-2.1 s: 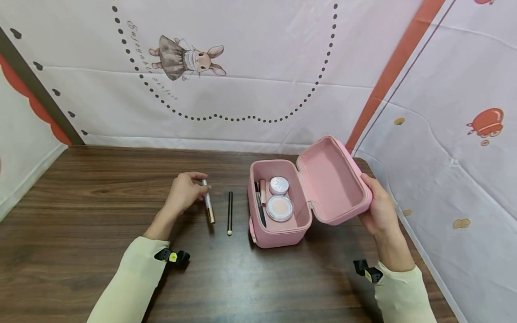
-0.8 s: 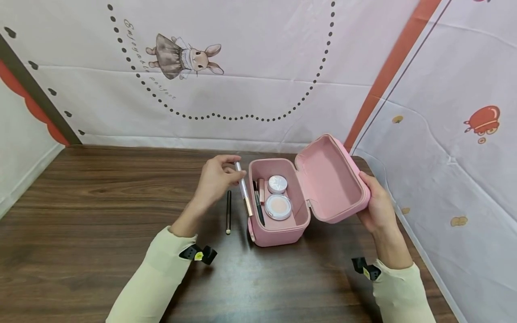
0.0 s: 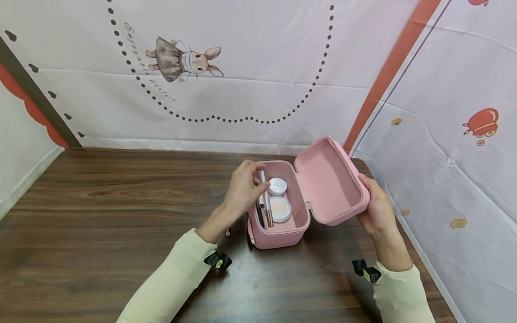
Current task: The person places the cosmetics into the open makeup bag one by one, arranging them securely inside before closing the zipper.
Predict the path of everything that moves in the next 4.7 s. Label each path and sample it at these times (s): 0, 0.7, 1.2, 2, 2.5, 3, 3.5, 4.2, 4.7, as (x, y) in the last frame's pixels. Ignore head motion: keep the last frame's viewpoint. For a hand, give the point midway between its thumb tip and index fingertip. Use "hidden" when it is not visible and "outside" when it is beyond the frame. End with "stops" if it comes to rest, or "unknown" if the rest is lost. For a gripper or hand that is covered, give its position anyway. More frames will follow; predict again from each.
slim silver and gold cosmetic pen: (267, 198) (267, 205) (266, 208) stops
black makeup brush with pale tip: (228, 231) (228, 231) (228, 231) (228, 231) (228, 231) (228, 231) (228, 231) (228, 231) (224, 214)
left hand: (263, 175) (268, 185) (267, 190) (260, 192) (265, 191) (269, 188) (247, 176) (231, 185) (230, 194)

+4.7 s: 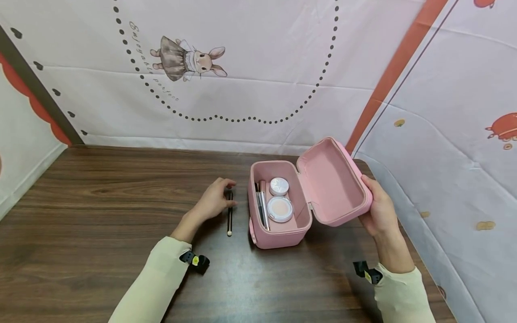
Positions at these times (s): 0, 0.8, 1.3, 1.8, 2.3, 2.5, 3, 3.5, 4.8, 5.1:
black makeup brush with pale tip: (230, 214) (228, 216) (226, 216) (231, 208) (237, 194) (242, 189) (261, 192) (277, 204) (277, 216) (276, 224)
left hand: (233, 193) (230, 198) (229, 197) (231, 192) (234, 176) (236, 171) (253, 173) (268, 185) (274, 207) (275, 207)

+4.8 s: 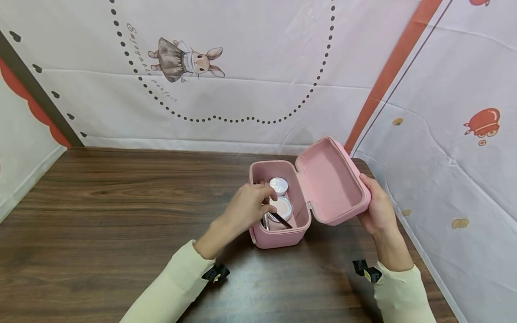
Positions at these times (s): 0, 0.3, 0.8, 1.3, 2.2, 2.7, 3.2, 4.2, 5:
left hand: (273, 206) (273, 207) (256, 181) (252, 189) (249, 193) stops
right hand: (352, 176) (352, 176) (352, 175) (352, 174) (342, 166) (314, 172) (293, 179) (263, 197) (257, 200)

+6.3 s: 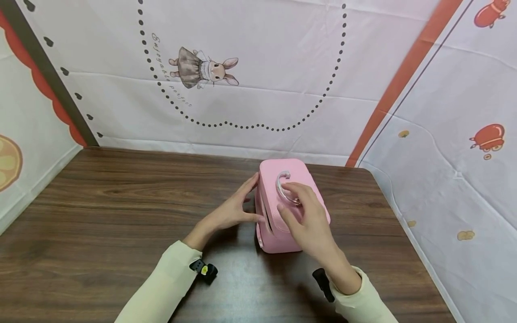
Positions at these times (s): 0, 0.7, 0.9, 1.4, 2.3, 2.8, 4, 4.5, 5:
pink makeup bag with silver handle: (291, 205) (292, 204) (293, 205) (291, 204) (281, 198) stops
left hand: (259, 195) (285, 217) (293, 225) (289, 224) (272, 218) (275, 219) (280, 216) stops
right hand: (278, 197) (324, 186) (327, 191) (319, 202) (299, 221) (301, 224) (308, 231) stops

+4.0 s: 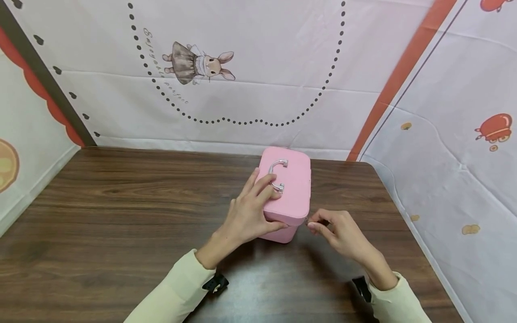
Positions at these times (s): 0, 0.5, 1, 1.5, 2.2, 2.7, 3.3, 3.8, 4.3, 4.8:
left hand: (279, 214) (279, 213) (278, 213) (280, 211) (281, 210) (281, 209) (283, 209) (278, 208) (290, 207) (292, 204)
right hand: (308, 229) (308, 230) (307, 231) (306, 234) (306, 233) (303, 235) (304, 240) (309, 239) (319, 229) (318, 228)

